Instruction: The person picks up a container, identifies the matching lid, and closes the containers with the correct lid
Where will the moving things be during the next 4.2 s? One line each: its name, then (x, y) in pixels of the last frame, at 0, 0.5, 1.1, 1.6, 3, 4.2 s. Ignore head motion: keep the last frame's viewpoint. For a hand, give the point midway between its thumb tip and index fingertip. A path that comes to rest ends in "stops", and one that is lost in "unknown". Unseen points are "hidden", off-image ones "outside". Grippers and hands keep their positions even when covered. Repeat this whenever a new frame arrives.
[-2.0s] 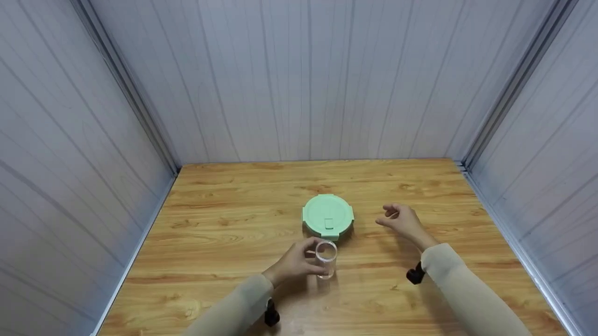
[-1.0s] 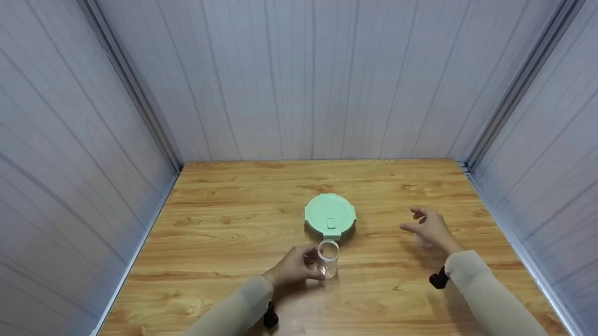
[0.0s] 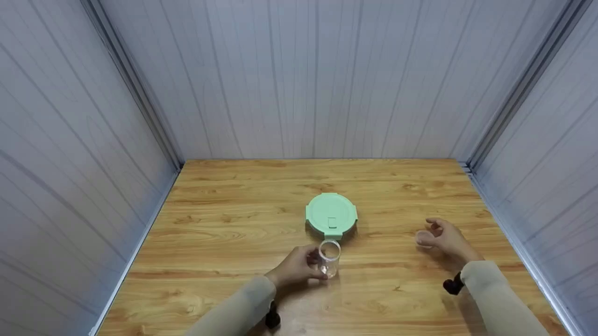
small translucent round lid: (424, 239) (425, 238) (425, 238) (423, 232) (411, 222) (391, 220)
right hand: (419, 228) (419, 234) (420, 237) (417, 230) (405, 221) (385, 218)

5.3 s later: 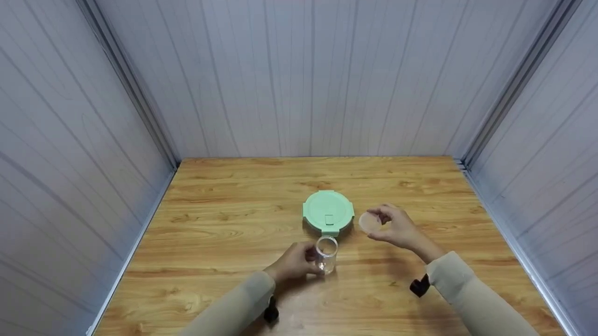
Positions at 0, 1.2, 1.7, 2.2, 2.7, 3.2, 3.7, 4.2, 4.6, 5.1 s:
small translucent round lid: (370, 222) (340, 231) (332, 236) (329, 240) stops
right hand: (363, 221) (335, 231) (326, 236) (321, 241) (321, 245) stops

